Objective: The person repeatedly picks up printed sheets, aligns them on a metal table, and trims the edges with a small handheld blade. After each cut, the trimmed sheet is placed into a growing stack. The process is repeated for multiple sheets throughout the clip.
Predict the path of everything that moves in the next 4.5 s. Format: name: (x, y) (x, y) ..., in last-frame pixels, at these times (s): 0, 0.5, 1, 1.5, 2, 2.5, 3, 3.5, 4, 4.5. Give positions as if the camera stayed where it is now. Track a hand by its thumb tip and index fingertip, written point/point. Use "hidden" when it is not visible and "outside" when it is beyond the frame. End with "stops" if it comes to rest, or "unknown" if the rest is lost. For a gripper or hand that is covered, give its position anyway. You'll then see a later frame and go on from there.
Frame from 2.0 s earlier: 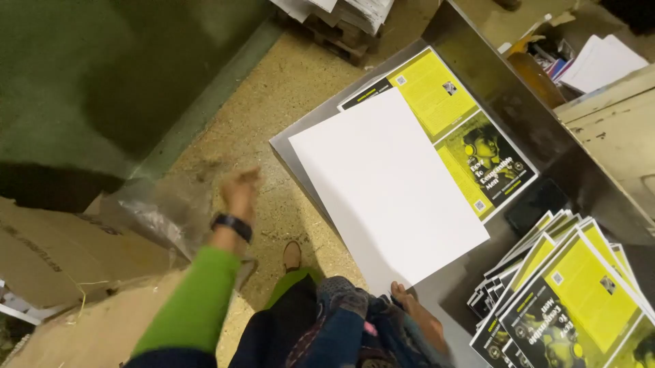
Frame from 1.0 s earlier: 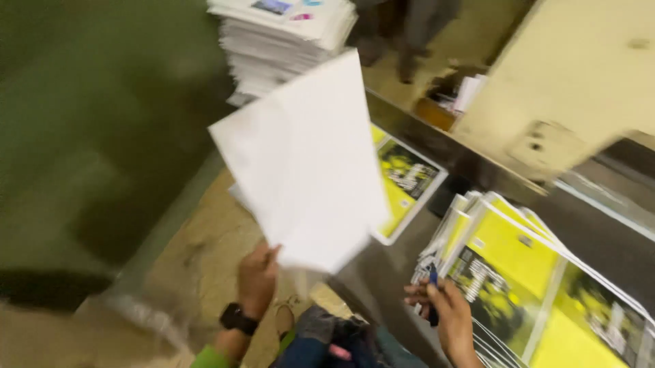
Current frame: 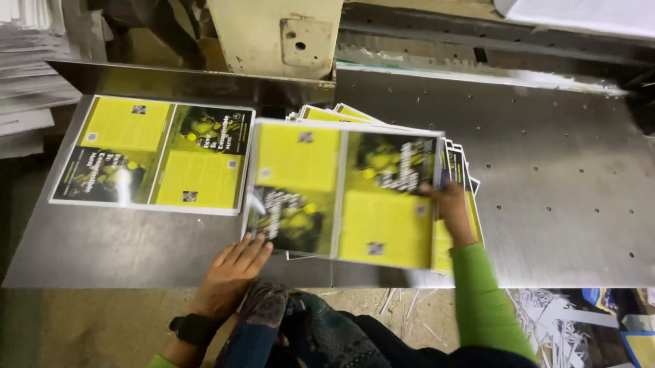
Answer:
yellow and black printed sheet with white back: (343, 194) (392, 185) (380, 182) stops
yellow and black printed sheet with white back: (159, 153) (159, 153) (128, 160) (97, 145) (75, 142) outside outside (48, 217) (71, 212) (1, 228)
small blue handheld blade: (445, 181) (419, 181) (393, 181) (316, 189) (303, 196) (292, 191) (232, 155) (182, 266) (207, 240) (75, 262)
left hand: (253, 270)/(268, 246) (191, 237)/(196, 228) (207, 216)/(206, 191) (197, 206)/(201, 202) (173, 204)/(177, 203) outside outside (197, 141)/(215, 138) (106, 204)/(80, 174) (67, 247)/(59, 236)
right hand: (420, 189)/(423, 182) (452, 186)/(467, 183) (379, 196)/(387, 175) (298, 205)/(301, 189) (285, 211)/(288, 196) (276, 202)/(275, 184) (200, 166)/(197, 132) (186, 269)/(166, 253) (201, 251)/(194, 235) (77, 265)/(70, 257)

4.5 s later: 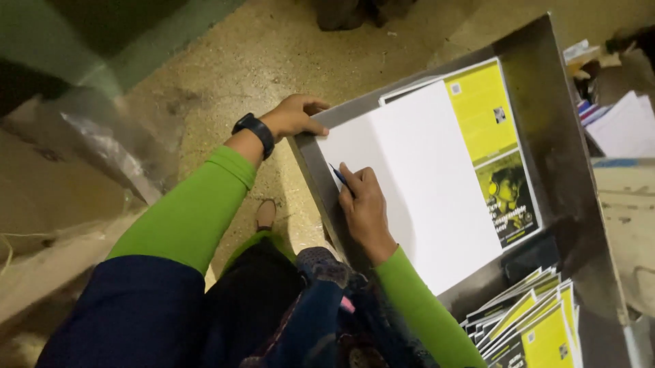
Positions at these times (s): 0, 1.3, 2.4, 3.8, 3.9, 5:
yellow and black printed sheet with white back: (414, 184) (397, 172) (404, 185) (414, 198) (414, 200) (412, 204)
small blue handheld blade: (341, 179) (326, 160) (352, 206) (397, 305) (398, 309) (415, 343)
left hand: (332, 135)/(329, 106) (306, 147)/(311, 141) (307, 153)/(322, 141) (359, 212)/(355, 151) (363, 221)/(354, 150) (353, 200)/(354, 154)
right hand: (342, 187)/(340, 166) (323, 162)/(322, 152) (347, 208)/(347, 202) (393, 307)/(391, 296) (395, 311)/(393, 302) (414, 347)/(412, 336)

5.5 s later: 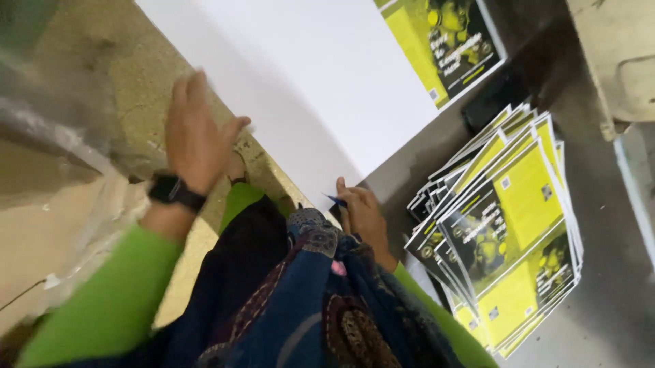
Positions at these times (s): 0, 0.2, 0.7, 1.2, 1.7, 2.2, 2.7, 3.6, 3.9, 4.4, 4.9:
yellow and black printed sheet with white back: (292, 66) (300, 66) (322, 57) (305, 66) (293, 75) (303, 84) (308, 85) outside (341, 32) (357, 52) (346, 37)
small blue handheld blade: (337, 201) (330, 195) (325, 198) (330, 210) (317, 191) (320, 196) (333, 193) (365, 184) (337, 144) (320, 96) (235, 32)
left hand: (250, 121)/(203, 74) (294, 190)/(282, 178) (287, 169)/(285, 167) (284, 169)/(277, 171) (276, 172)/(269, 173) (178, 52)/(173, 56) outside (222, 113)/(220, 103) (319, 145)/(309, 136) (192, 13)/outside (238, 13)/outside
right hand: (340, 197)/(336, 196) (326, 197)/(325, 182) (326, 195)/(320, 184) (334, 213)/(320, 198) (306, 194)/(311, 164) (315, 200)/(317, 166) (311, 198)/(313, 164) (345, 171)/(350, 146) (330, 145)/(328, 115) (317, 102)/(315, 81) (240, 41)/(228, 22)

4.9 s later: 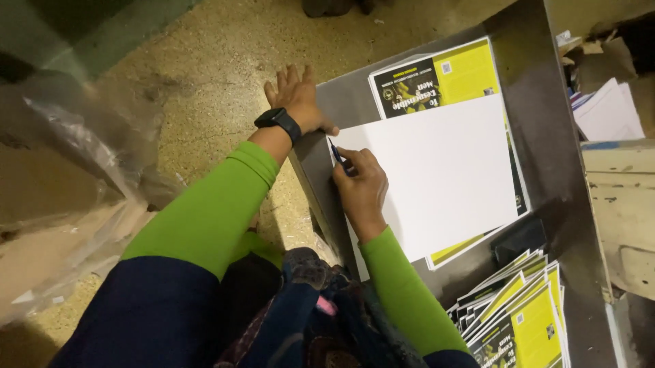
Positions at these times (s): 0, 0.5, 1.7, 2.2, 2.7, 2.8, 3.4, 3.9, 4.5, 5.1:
yellow and black printed sheet with white back: (425, 182) (420, 180) (423, 184) (422, 178) (424, 179) (422, 184) (394, 197) (398, 192) (403, 193) (399, 199)
small blue handheld blade: (341, 158) (337, 157) (359, 245) (368, 282) (386, 312) (390, 293) (363, 283) (362, 286) stops
left hand: (337, 135)/(305, 64) (338, 133)/(310, 67) (337, 131)/(327, 69) (336, 119)/(315, 100) (354, 121)/(312, 104) (337, 131)/(306, 108) (347, 288)/(343, 281) (331, 248)/(325, 246) (221, 125)/(218, 118) (292, 177)/(292, 171)
right hand: (342, 165)/(338, 151) (336, 161)/(335, 147) (356, 249)/(355, 237) (363, 283)/(364, 274) (376, 312)/(377, 302) (388, 298)/(388, 289) (360, 287)/(360, 282) (360, 290)/(361, 284) (357, 294)/(358, 284) (357, 293)/(359, 272)

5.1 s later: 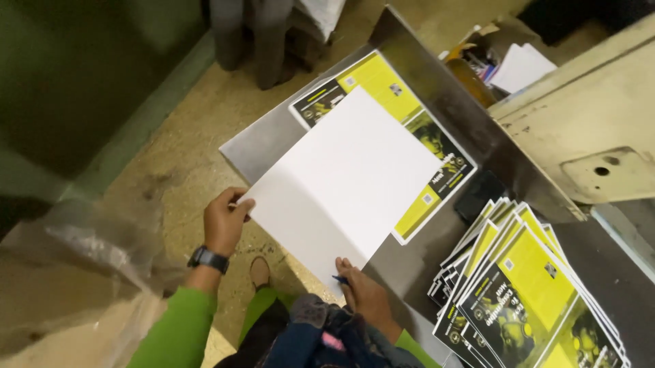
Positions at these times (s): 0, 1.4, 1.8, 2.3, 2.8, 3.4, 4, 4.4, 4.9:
yellow and black printed sheet with white back: (343, 189) (379, 232) (610, 303) (557, 348) (600, 352) stops
yellow and black printed sheet with white back: (409, 123) (409, 123) (409, 123) (406, 156) (421, 158) (377, 223) (377, 181) (292, 156) (323, 173)
small blue handheld blade: (341, 280) (462, 254) (522, 350) outside outside (479, 275) (412, 288) (476, 235) (428, 234)
left hand: (250, 201)/(250, 197) (254, 282)/(273, 283) (334, 237)/(344, 237) (376, 217)/(393, 188) (383, 203)/(389, 199) (283, 238)/(289, 241) (224, 133)/(215, 137) (344, 27)/(356, 28) (307, 77)/(305, 66)
right hand: (339, 285)/(336, 266) (446, 257)/(455, 253) outside outside outside (459, 270)/(456, 268) (422, 308)/(423, 249) (468, 241)/(456, 220) (409, 237)/(416, 226)

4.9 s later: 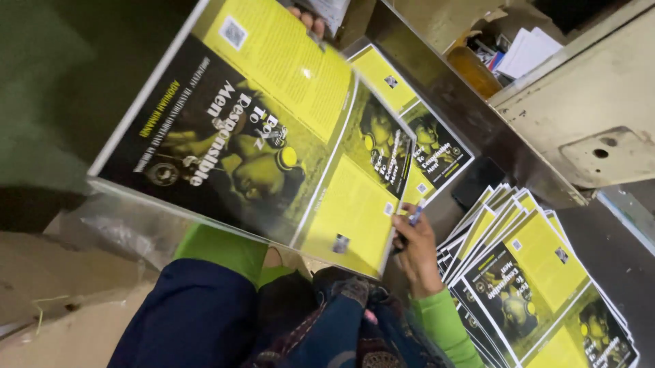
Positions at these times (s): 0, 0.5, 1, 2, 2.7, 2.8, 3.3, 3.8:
yellow and black printed sheet with white back: (302, 153) (387, 150) (411, 150) (321, 154) (325, 152) (324, 151) (309, 146) (314, 149)
small blue handheld blade: (414, 215) (571, 209) (448, 69) (307, 169) (256, 156) (256, 156) (264, 162) (290, 187)
left hand: (282, 64)/(280, 54) (287, 135)/(269, 148) (371, 184)/(349, 198) (234, 140)/(225, 132) (262, 144)/(244, 125) (261, 144)/(245, 125) (253, 142)/(236, 115) (253, 138)/(260, 137)
right hand: (395, 218)/(404, 208) (529, 201)/(541, 179) (400, 78)/(422, 43) (310, 176)/(307, 164) (259, 162)/(252, 151) (259, 162)/(252, 151) (263, 168)/(260, 162) (289, 190)/(285, 183)

